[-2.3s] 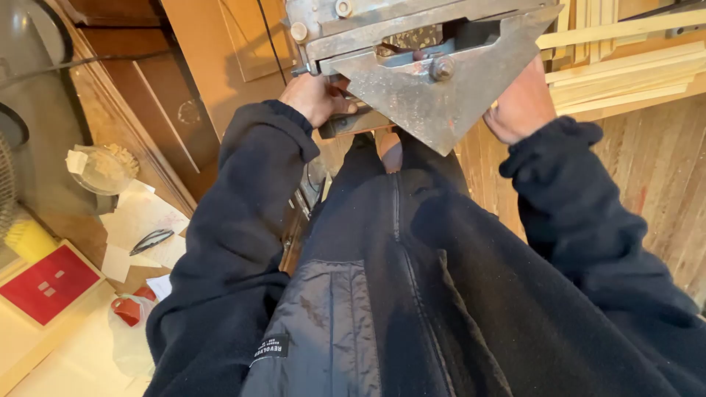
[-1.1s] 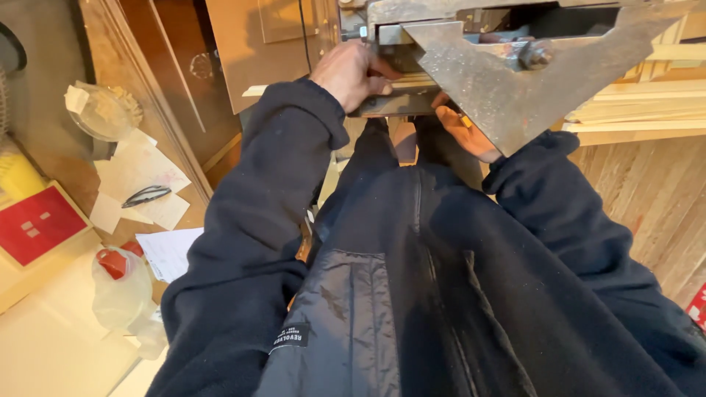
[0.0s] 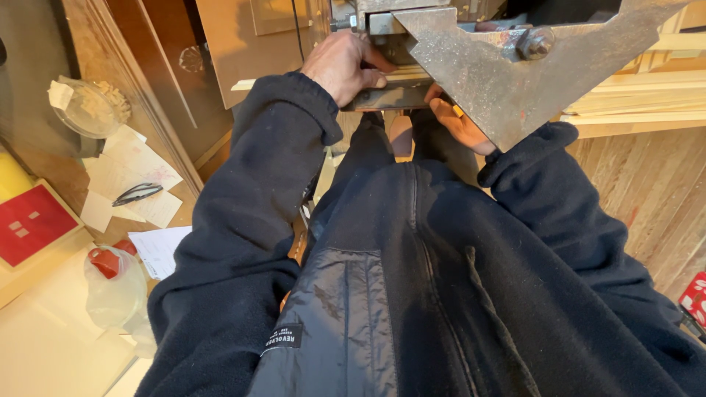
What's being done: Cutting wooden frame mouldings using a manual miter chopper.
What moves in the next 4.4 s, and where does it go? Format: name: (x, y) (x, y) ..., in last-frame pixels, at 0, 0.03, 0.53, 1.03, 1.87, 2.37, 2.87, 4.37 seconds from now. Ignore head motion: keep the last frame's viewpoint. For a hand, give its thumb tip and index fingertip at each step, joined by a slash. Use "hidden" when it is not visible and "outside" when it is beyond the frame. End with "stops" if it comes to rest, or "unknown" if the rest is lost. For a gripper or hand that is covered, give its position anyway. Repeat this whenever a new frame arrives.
bunch of short wooden moulding strips: (397, 76) (397, 76) (396, 77) (387, 83) (349, 76) (360, 71) (364, 71) (383, 89)
small flat wooden stick: (458, 110) (458, 110) (399, 194) (388, 134) (407, 121) (417, 113) (415, 108) (391, 137)
right hand: (434, 103)/(431, 98) (434, 103)/(432, 98) (395, 163)/(389, 129) (394, 126)/(405, 68) (407, 124)/(407, 82) (422, 117)/(417, 82) (418, 113)/(419, 72) (405, 124)/(414, 75)

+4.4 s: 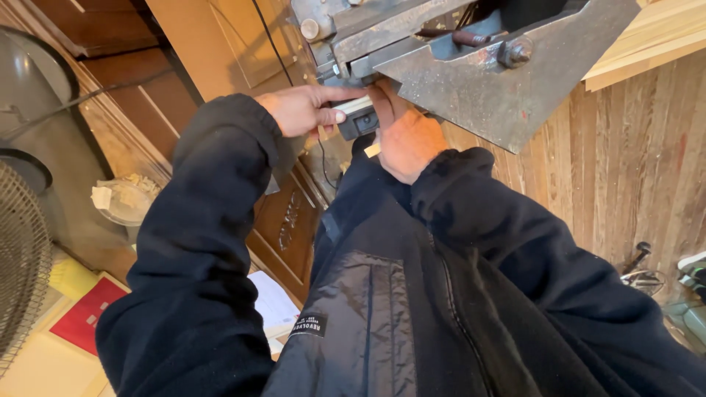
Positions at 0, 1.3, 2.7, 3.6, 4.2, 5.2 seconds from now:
bunch of short wooden moulding strips: (353, 107) (348, 111) (345, 114) (342, 116) (341, 113) (333, 215)
small flat wooden stick: (373, 150) (377, 148) (378, 149) (378, 151) (375, 147) (453, 189)
left hand: (343, 119)/(367, 93) (315, 130)/(313, 125) (297, 137)/(309, 125) (298, 137)/(308, 125) (298, 132)/(307, 123) (321, 235)/(337, 231)
right hand: (383, 134)/(377, 86) (392, 135)/(383, 90) (388, 144)/(381, 94) (390, 141)/(380, 96) (385, 140)/(378, 94) (465, 189)/(458, 173)

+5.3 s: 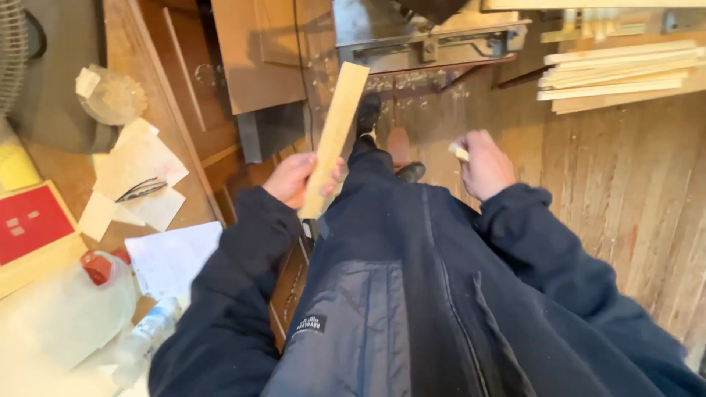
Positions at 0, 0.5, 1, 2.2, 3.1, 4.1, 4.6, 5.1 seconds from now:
bunch of short wooden moulding strips: (334, 139) (466, 163) (549, 162) (583, 150) (589, 122) (587, 108) (563, 137) (541, 156)
short mitered wooden strip: hidden hidden hidden (588, 134) (597, 109) (620, 95) stops
small flat wooden stick: (459, 152) (496, 234) (558, 219) (641, 145) outside (637, 107) (541, 183) (514, 185)
left hand: (317, 157)/(338, 165) (447, 145)/(482, 145) (513, 188)/(509, 166) (540, 175)/(549, 148) (564, 149)/(553, 138) (574, 145)/(557, 142) (541, 171)/(540, 160) (498, 184)/(513, 165)
right hand: (462, 163)/(461, 149) (505, 223)/(506, 219) (531, 215)/(528, 209) (629, 135)/(621, 131) (699, 78)/(690, 86) (640, 103)/(625, 92) (540, 179)/(530, 168) (508, 181)/(494, 171)

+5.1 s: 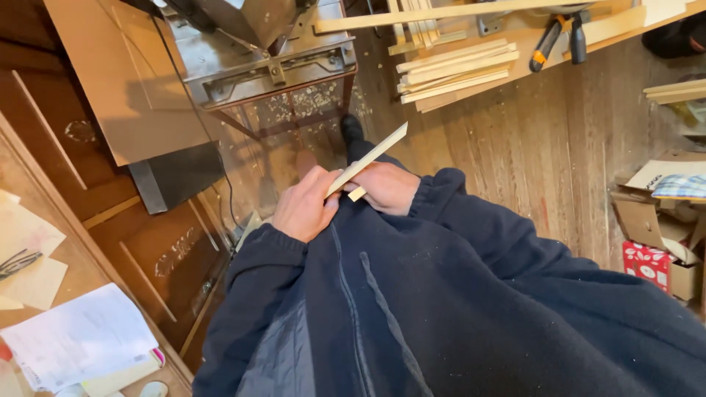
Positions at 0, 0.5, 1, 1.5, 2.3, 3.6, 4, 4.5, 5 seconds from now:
bunch of short wooden moulding strips: (365, 161) (346, 157) (351, 150) (361, 146) (379, 145) (249, 198) (349, 193) (361, 93) (372, 58)
long wooden moulding strip: (458, 11) (492, 17) (494, 24) (473, 24) (489, 61) (452, 94) (448, 84) (430, 46) (423, 23)
small flat wooden stick: (357, 193) (484, 35) (490, 32) (494, 21) (496, 65) (494, 80) (492, 72) (503, 37) (493, 19)
left hand: (336, 196)/(343, 175) (328, 195)/(327, 186) (334, 182)/(331, 176) (343, 182)/(337, 178) (344, 166)/(342, 148) (247, 206)/(269, 191) (316, 181)/(314, 188) (337, 97)/(341, 70) (339, 68)/(337, 38)
right hand: (349, 191)/(336, 184) (468, 27)/(455, 39) (475, 19)/(469, 32) (477, 16)/(479, 23) (471, 61)/(473, 65) (478, 67)/(473, 80) (473, 64)/(467, 71) (479, 39)/(476, 45) (474, 19)/(473, 32)

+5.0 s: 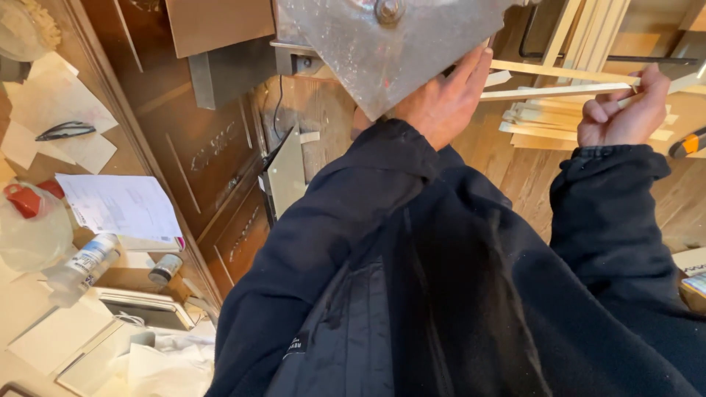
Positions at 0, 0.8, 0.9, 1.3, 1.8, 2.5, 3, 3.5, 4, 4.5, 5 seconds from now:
bunch of short wooden moulding strips: (507, 95) (492, 79) (491, 81) (491, 87) (507, 87) (537, 91) (549, 82) (595, 49) (580, 53) (533, 60) (495, 70)
long wooden moulding strip: (596, 76) (629, 67) (624, 66) outside outside outside (703, 63) outside outside outside outside
small flat wooden stick: (678, 84) (630, 76) (650, 75) hidden hidden hidden hidden hidden hidden hidden hidden
left hand: (461, 82)/(480, 46) (469, 64)/(466, 42) (463, 77)/(466, 45) (458, 78)/(469, 47) (462, 80)/(465, 51) (415, 112)/(413, 90) (395, 133)/(391, 113) (395, 133)/(391, 115) (396, 130)/(392, 112) (451, 80)/(444, 60) (456, 70)/(449, 51)
right hand: (656, 68)/(642, 82) (619, 69)/(590, 92) (635, 66)/(616, 81) (538, 31)/(543, 14) (516, 45)/(520, 29) (508, 43)/(509, 36) (498, 56)/(494, 35) (518, 49)/(511, 28) (520, 51)/(520, 28) (518, 57)/(503, 35) (525, 60)/(505, 58)

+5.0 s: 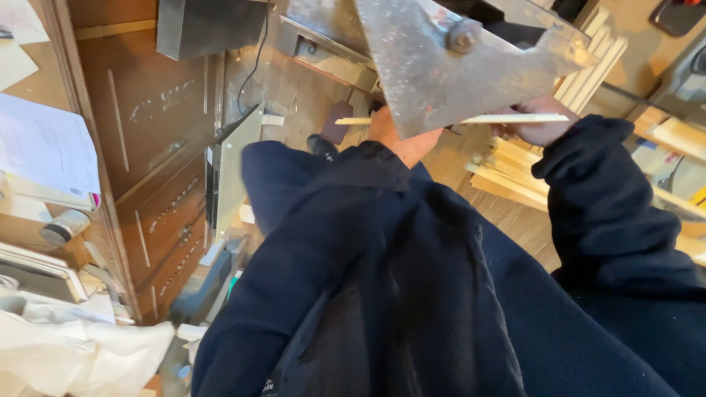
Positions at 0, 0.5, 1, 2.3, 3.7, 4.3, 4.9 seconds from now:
bunch of short wooden moulding strips: (474, 119) (468, 113) (462, 109) (464, 108) (460, 109) (477, 134) (278, 135)
long wooden moulding strip: (673, 200) (695, 214) (693, 231) (676, 181) outside (688, 220) (614, 302)
left hand: (441, 107)/(439, 88) (433, 106)/(438, 96) (438, 102)/(436, 93) (433, 104)/(448, 80) (430, 102)/(442, 75) (456, 115)/(474, 86) (261, 126)/(268, 112)
right hand: (497, 119)/(481, 112) (480, 108)/(473, 118) (485, 108)/(478, 107) (483, 94)/(468, 88) (481, 100)/(463, 85) (510, 135)/(489, 109) (490, 195)/(472, 169)

